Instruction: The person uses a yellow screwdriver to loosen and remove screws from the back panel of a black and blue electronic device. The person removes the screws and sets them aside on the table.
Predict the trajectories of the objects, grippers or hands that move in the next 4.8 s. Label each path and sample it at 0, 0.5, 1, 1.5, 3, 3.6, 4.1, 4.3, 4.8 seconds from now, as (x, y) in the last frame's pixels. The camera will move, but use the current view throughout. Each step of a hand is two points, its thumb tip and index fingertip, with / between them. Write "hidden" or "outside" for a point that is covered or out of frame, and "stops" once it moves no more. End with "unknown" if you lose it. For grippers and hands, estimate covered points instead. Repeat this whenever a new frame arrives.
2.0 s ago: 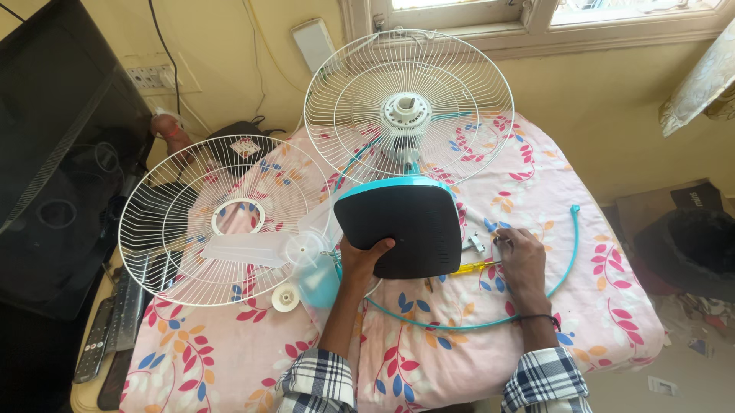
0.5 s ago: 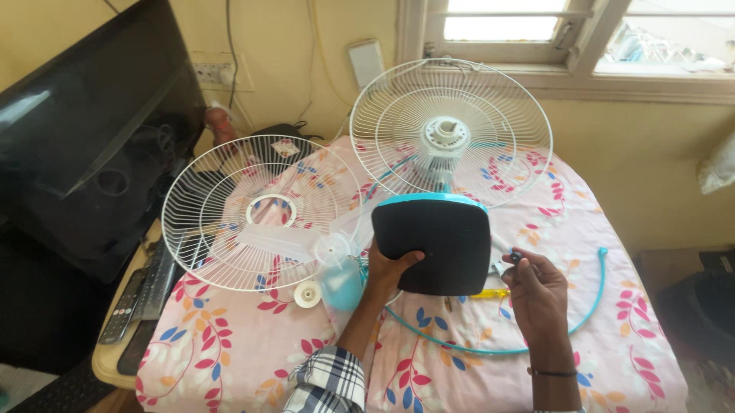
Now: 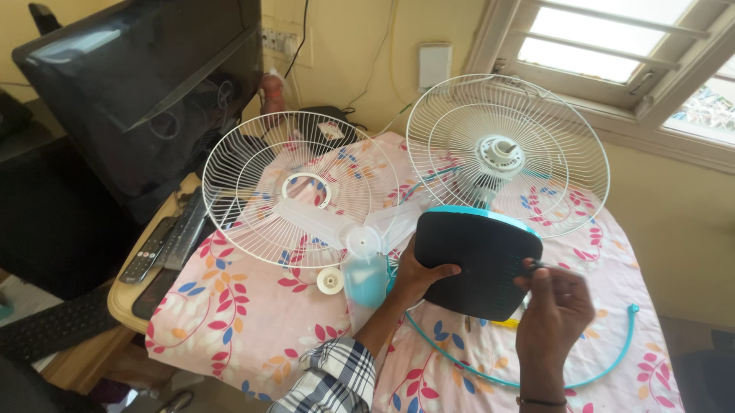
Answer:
table fan with black and blue base: (477, 262) (478, 263) (487, 267) (494, 268) (509, 268) stops
small black rubber foot with screw: (533, 265) (541, 253) (552, 259) (560, 260) hidden hidden hidden hidden hidden
left hand: (461, 270)/(442, 229) (464, 272)/(437, 230) (465, 262)/(438, 209) (474, 255)/(479, 208) (466, 248)/(474, 211) stops
right hand: (541, 269)/(543, 266) (543, 253)/(542, 257) (554, 259)/(555, 264) (560, 261)/(563, 264) (463, 246)/(462, 244) (462, 249)/(463, 250) (462, 253)/(461, 248) (461, 253)/(459, 247) (463, 255)/(460, 242)

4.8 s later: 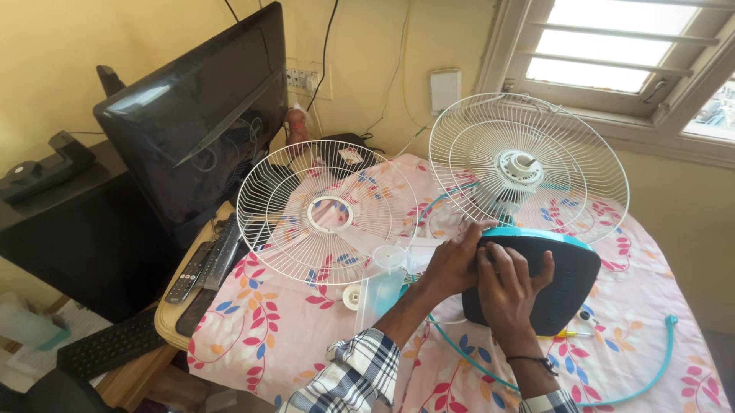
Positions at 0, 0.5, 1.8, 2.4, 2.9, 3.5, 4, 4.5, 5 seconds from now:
yellow screwdriver: (567, 334) (567, 334) (584, 336) (572, 340) (617, 346) (524, 276) (530, 281) stops
left hand: (488, 255)/(494, 218) (502, 263)/(497, 220) (502, 271)/(491, 225) (497, 268)/(483, 216) (492, 269)/(501, 224) (494, 267)/(501, 222) (507, 271)/(510, 224) (508, 271)/(514, 225) (512, 274)/(518, 227)
right hand: (486, 263)/(482, 250) (489, 273)/(482, 250) (558, 339)/(563, 327) (544, 337)/(551, 320) (597, 337)/(626, 358) (520, 285)/(534, 283) (516, 303)/(539, 305) (517, 301)/(531, 301) (516, 298)/(528, 300)

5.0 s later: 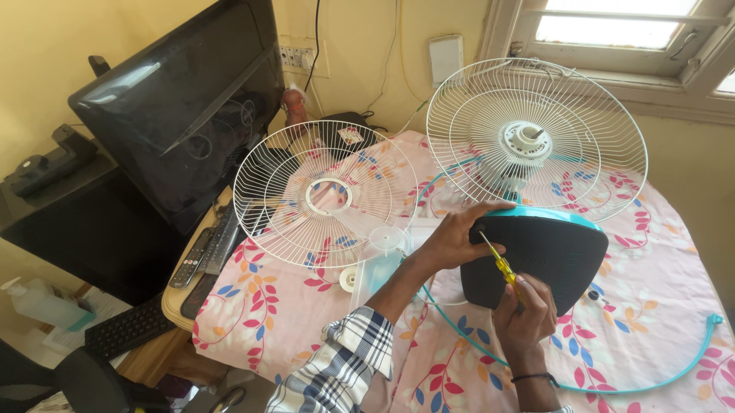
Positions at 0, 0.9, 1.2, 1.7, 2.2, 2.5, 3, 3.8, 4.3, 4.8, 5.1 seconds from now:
yellow screwdriver: (502, 264) (488, 264) (497, 263) (494, 261) (484, 263) (488, 261) (484, 258) (496, 258) (502, 268) (498, 257) (491, 255)
right hand: (510, 280)/(522, 281) (480, 274)/(498, 269) (493, 272)/(514, 253) (481, 269)/(510, 253) (478, 281)/(489, 269) (485, 267)/(497, 284) (477, 272)/(488, 273) (491, 272)/(497, 263) (501, 265)/(507, 258) (497, 276)/(501, 264) (489, 266)/(492, 258)

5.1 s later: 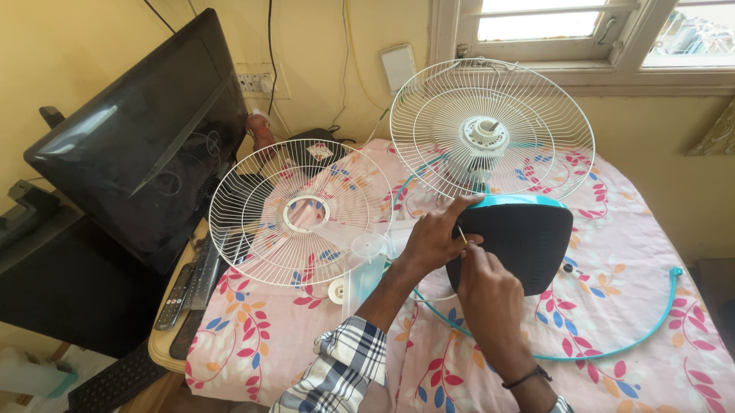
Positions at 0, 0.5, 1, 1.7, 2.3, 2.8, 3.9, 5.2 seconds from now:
yellow screwdriver: (466, 243) (470, 253) (465, 241) (470, 251) (464, 245) (473, 261) (463, 240) (465, 247)
right hand: (466, 254)/(468, 247) (465, 256)/(469, 244) (468, 268)/(470, 242) (470, 260)/(479, 247) (465, 254)/(466, 245) (466, 267)/(470, 252) (468, 265)/(470, 239) (469, 273)/(468, 252)

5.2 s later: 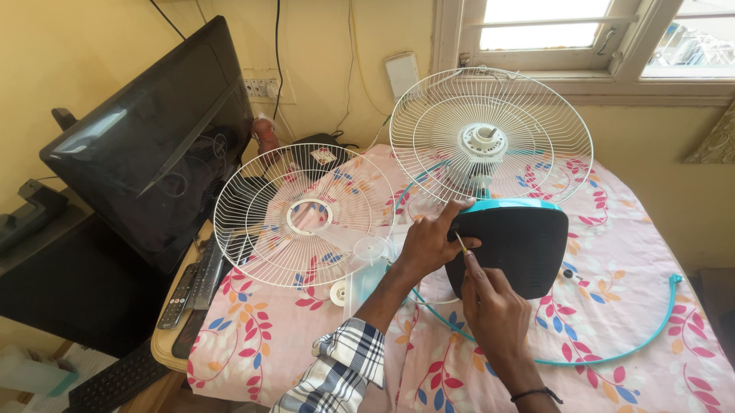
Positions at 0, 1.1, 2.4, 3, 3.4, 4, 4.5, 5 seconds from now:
table fan with black and blue base: (508, 248) (509, 248) (491, 249) stops
yellow screwdriver: (465, 249) (468, 249) (513, 284) (478, 273) (460, 262) (460, 257) stops
small black rubber foot with screw: (454, 233) (455, 232) hidden (441, 222) stops
left hand: (483, 242)/(469, 200) (484, 242)/(469, 200) (465, 244)/(472, 188) (468, 242)/(475, 196) stops
right hand: (469, 275)/(469, 254) (474, 256)/(466, 254) (508, 291)/(520, 288) (469, 277)/(479, 265) (457, 270)/(463, 253) stops

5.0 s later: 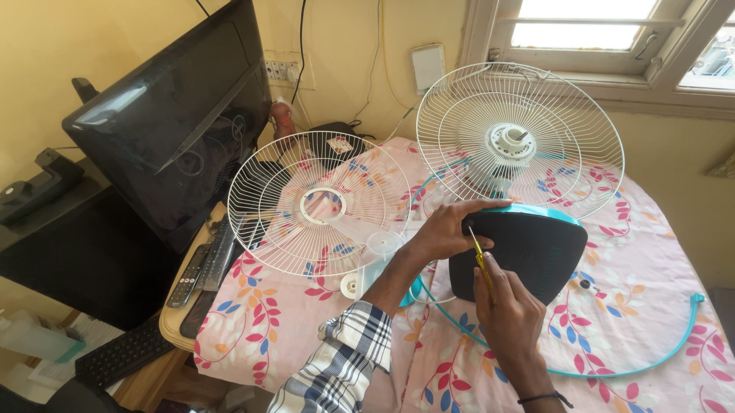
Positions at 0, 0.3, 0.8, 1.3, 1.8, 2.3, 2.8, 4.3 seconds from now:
yellow screwdriver: (480, 259) (478, 255) (477, 262) (483, 248) (484, 245) (493, 264) (489, 249) (493, 263)
right hand: (480, 273)/(487, 255) (476, 271)/(487, 253) (464, 271)/(483, 251) (485, 259)/(490, 252) (485, 273)/(485, 250) (475, 264)/(493, 253) (492, 255)/(493, 244) (486, 263)/(492, 249)

